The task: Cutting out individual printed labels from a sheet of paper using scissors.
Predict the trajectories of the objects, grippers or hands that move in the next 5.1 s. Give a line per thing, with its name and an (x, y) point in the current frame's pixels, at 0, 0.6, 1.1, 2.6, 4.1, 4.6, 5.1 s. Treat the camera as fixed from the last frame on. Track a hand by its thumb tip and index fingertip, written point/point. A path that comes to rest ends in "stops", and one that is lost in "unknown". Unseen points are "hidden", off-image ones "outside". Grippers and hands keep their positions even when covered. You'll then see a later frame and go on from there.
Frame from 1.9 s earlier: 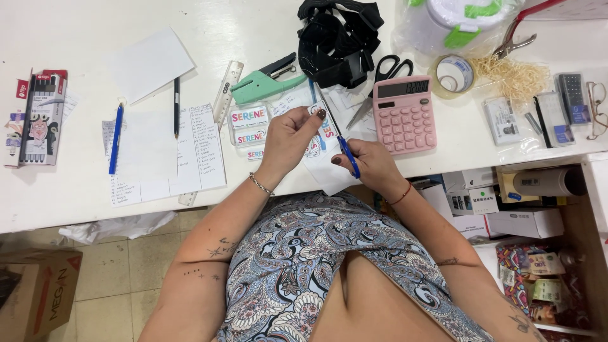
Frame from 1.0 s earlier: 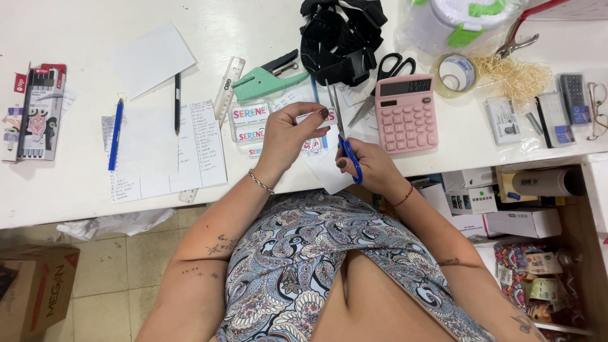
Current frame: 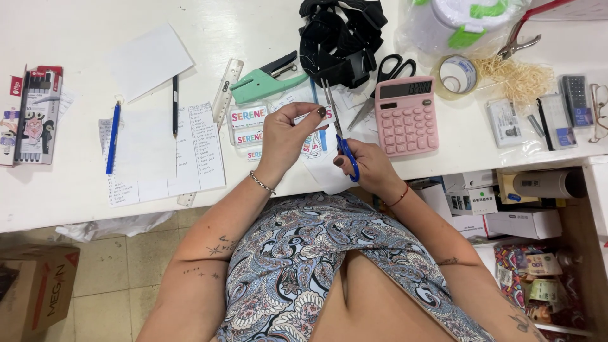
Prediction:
SERENE paper label: (313, 115) (312, 115) (314, 115) (323, 118) (333, 121) stops
left hand: (319, 115)/(318, 109) (318, 115)/(318, 108) (319, 116)/(319, 109) (318, 120)/(316, 106) (327, 122)/(322, 118) (328, 126)/(322, 122) (323, 127)/(320, 120)
right hand: (333, 155)/(342, 166) (333, 157)/(343, 165) (334, 154)/(345, 165) (341, 149)/(339, 153) (337, 151)/(335, 154) (339, 150)/(339, 155) (339, 151)/(341, 156)

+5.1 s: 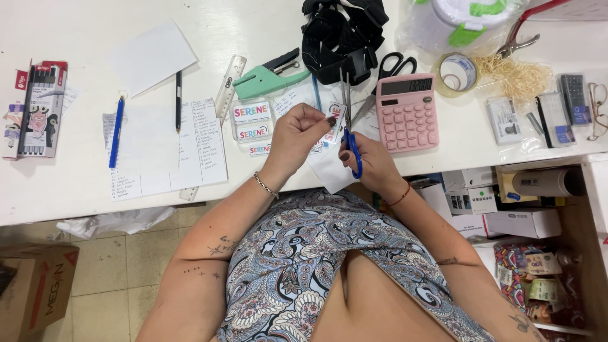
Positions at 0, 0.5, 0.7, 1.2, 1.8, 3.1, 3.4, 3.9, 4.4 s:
SERENE paper label: (333, 123) (333, 122) (333, 121) (327, 117) (314, 112) (312, 110) (311, 110) (318, 117) (313, 114)
left hand: (324, 126)/(321, 119) (328, 123)/(322, 119) (327, 124)/(321, 119) (322, 116)/(319, 111) (318, 108)/(314, 107) (313, 106)/(310, 102) (313, 107)/(310, 102) (321, 117)/(318, 110) (318, 113)/(316, 104)

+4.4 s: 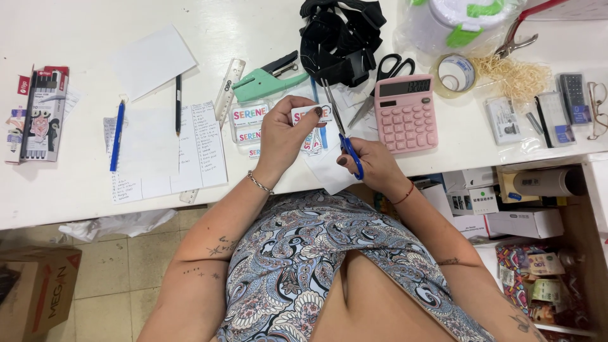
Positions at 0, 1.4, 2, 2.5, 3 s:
SERENE paper label: (312, 115) (310, 113) (306, 110) (304, 107) (279, 90)
left hand: (317, 113)/(315, 105) (315, 114)/(313, 107) (312, 110)/(310, 102) (308, 107)/(304, 98) (273, 95)/(280, 82)
right hand: (337, 155)/(347, 165) (337, 157)/(348, 165) (336, 155)/(346, 162) (332, 156)/(336, 164) (337, 147)/(335, 153)

